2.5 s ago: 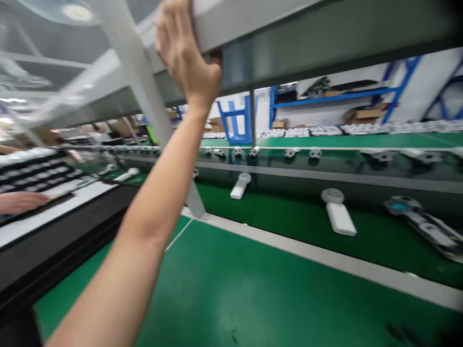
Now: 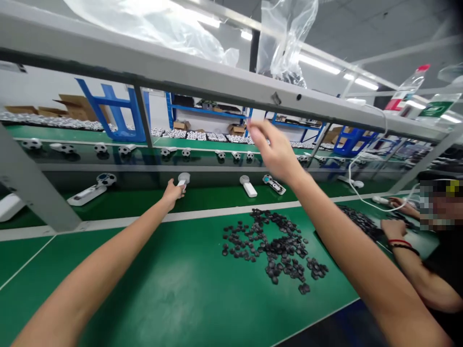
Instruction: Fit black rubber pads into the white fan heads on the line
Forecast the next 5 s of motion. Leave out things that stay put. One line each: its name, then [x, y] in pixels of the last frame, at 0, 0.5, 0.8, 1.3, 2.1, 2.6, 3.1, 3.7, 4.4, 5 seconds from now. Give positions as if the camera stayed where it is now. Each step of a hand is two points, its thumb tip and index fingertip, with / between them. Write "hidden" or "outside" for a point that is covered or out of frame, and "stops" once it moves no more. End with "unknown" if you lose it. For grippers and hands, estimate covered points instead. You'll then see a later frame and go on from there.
white handheld fan: [182, 183] [186, 250] [186, 252] [187, 257] [186, 266] [195, 271] [194, 275] [184, 271] [197, 245] [203, 251]
black rubber pad: hidden hidden hidden [216, 249] [213, 246] [207, 246] [206, 248] hidden hidden hidden
left hand: [190, 180]/[188, 178] [193, 233]/[196, 233] [189, 228]/[194, 231] [192, 232]/[191, 233] [195, 231]/[194, 234] [206, 243]/[201, 233] [211, 251]/[204, 236] [198, 235]/[198, 237] [200, 245]/[199, 226] [215, 260]/[206, 233]
right hand: [254, 142]/[246, 135] [229, 255]/[227, 252] [227, 255]/[226, 259] [220, 243]/[216, 246] [214, 246]/[214, 251] [202, 249]/[206, 253] [208, 250]/[209, 254] [227, 247]/[226, 247] [211, 250]/[210, 256] [206, 252]/[212, 263]

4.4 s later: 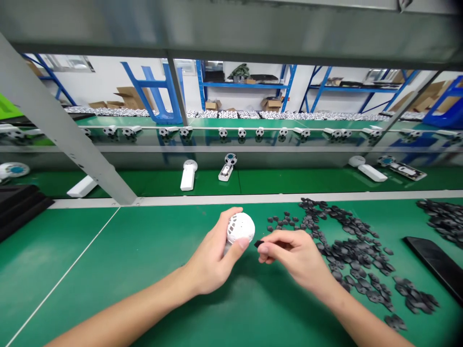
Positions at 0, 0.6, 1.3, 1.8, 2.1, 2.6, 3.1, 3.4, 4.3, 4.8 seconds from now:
white handheld fan: [239, 233] [245, 239] [235, 226] [226, 227] [236, 224] [242, 230] [242, 232] [241, 233] [233, 227] [235, 213]
black rubber pad: hidden hidden hidden [268, 228] [254, 249] [253, 253] [251, 255] [249, 257] hidden hidden
black rubber pad: hidden hidden hidden hidden hidden hidden hidden hidden [266, 218] [253, 244]
left hand: [246, 238]/[242, 213] [263, 258]/[250, 221] [250, 242]/[243, 206] [240, 239]/[228, 213] [243, 247]/[241, 219] [258, 273]/[248, 225] [264, 272]/[250, 229] [262, 273]/[249, 230] [245, 248]/[240, 223] [245, 252]/[249, 228]
right hand: [259, 246]/[258, 252] [252, 247]/[259, 258] [270, 229]/[267, 225] [266, 232]/[266, 234] [255, 252]/[254, 255] [253, 257]/[259, 263] [249, 259]/[260, 265] [248, 259]/[260, 266] [269, 220]/[267, 222] [253, 246]/[258, 253]

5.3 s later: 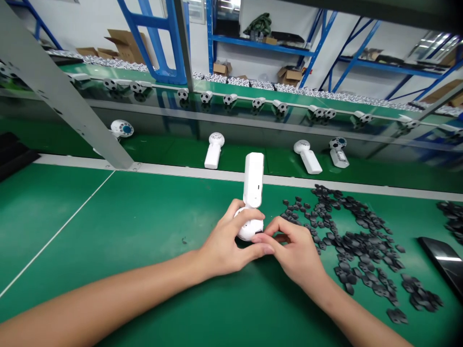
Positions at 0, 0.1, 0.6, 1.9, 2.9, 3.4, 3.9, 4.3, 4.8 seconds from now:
white handheld fan: [252, 197] [252, 199] [258, 206] [274, 215] [250, 191] [255, 143] [287, 149] stops
white handheld fan: [118, 132] [118, 132] [118, 132] [118, 132] [118, 132] [118, 132] [192, 156] [283, 185] [262, 237]
left hand: [272, 251]/[265, 221] [270, 248]/[264, 223] [257, 234]/[259, 228] [269, 255]/[264, 220] [249, 211]/[248, 205] [240, 155]/[230, 150] unknown
right hand: [254, 237]/[265, 245] [253, 237]/[266, 247] [290, 201]/[287, 201] [252, 235]/[253, 227] [310, 192]/[291, 199] [282, 216]/[280, 214] [284, 215]/[288, 219] [294, 210]/[289, 212] [290, 206]/[287, 210]

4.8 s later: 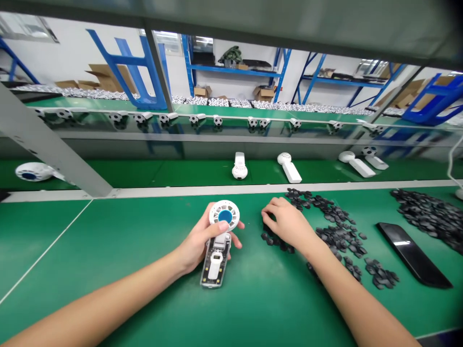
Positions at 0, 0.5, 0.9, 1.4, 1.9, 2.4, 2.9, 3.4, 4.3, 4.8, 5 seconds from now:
white handheld fan: [219, 243] [210, 249] [214, 252] [215, 256] [215, 252] [215, 254] [215, 253] [207, 248] [223, 225] [231, 232] [231, 232]
left hand: [230, 221]/[230, 219] [228, 217]/[224, 211] [226, 216]/[230, 213] [245, 238]/[234, 219] [227, 214]/[233, 214] [241, 232]/[232, 215] [241, 235]/[234, 216] [228, 219]/[228, 214] [234, 231]/[229, 205] [250, 251]/[236, 215] [249, 250]/[238, 217]
right hand: [263, 213]/[262, 217] [236, 235]/[239, 237] [236, 238]/[234, 242] [238, 235]/[240, 242] [240, 232]/[242, 233] [235, 235]/[239, 237] [244, 229]/[245, 235] [263, 236]/[270, 236] [250, 231]/[253, 241] [236, 241]/[247, 247] [237, 240]/[249, 248]

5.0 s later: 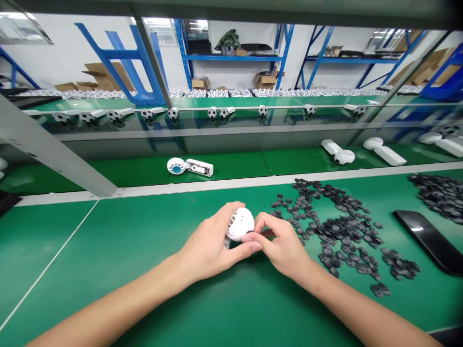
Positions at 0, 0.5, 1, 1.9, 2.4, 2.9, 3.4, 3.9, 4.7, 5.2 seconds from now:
white handheld fan: [239, 227] [224, 213] [221, 221] [227, 210] [231, 213] [232, 214] [230, 215] [232, 216] [229, 212] [228, 213]
black rubber pad: hidden hidden hidden [262, 219] [243, 234] [243, 237] [243, 237] [244, 242] [243, 229] hidden
left hand: [258, 244]/[245, 210] [237, 219]/[233, 204] [238, 234]/[223, 200] [239, 234]/[231, 203] [255, 254]/[237, 208] [253, 247]/[238, 210] [253, 248]/[237, 211] [256, 251]/[242, 213] [251, 238]/[237, 206] [241, 231]/[234, 209]
right hand: [245, 234]/[258, 242] [280, 203]/[276, 205] [274, 220]/[273, 217] [265, 219]/[265, 224] [243, 237]/[250, 241] [243, 238]/[254, 245] [244, 238]/[252, 244] [242, 243]/[251, 246] [250, 222]/[252, 229] [274, 214]/[272, 212]

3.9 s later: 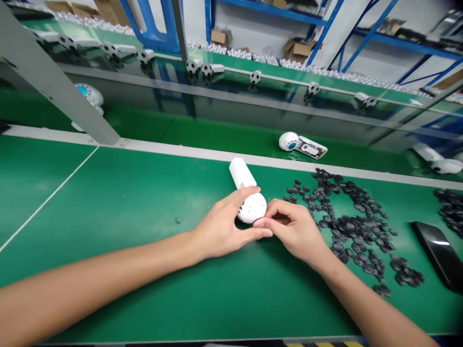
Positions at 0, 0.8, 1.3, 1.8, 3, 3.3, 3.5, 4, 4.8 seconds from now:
white handheld fan: [247, 193] [247, 188] [245, 188] [240, 185] [223, 190] [228, 198] [234, 194] [250, 169] [271, 181]
black rubber pad: [258, 222] [260, 208] hidden hidden hidden hidden hidden hidden hidden
black rubber pad: hidden hidden [287, 198] [257, 217] hidden hidden hidden hidden hidden
black rubber pad: hidden hidden hidden hidden hidden hidden hidden [277, 197] [264, 204]
left hand: [269, 233]/[259, 191] [268, 219]/[256, 182] [259, 210]/[252, 185] [251, 226]/[253, 198] [230, 222]/[234, 213] [232, 223]/[233, 217] [242, 218]/[230, 177] [264, 202]/[259, 181] [262, 210]/[271, 187]
right hand: [256, 222]/[265, 227] [271, 202]/[268, 210] [290, 199]/[287, 197] [261, 222]/[262, 226] [288, 192]/[277, 194] [294, 188]/[291, 186] [289, 190]/[288, 190] [277, 197]/[275, 198] [262, 204]/[266, 210]

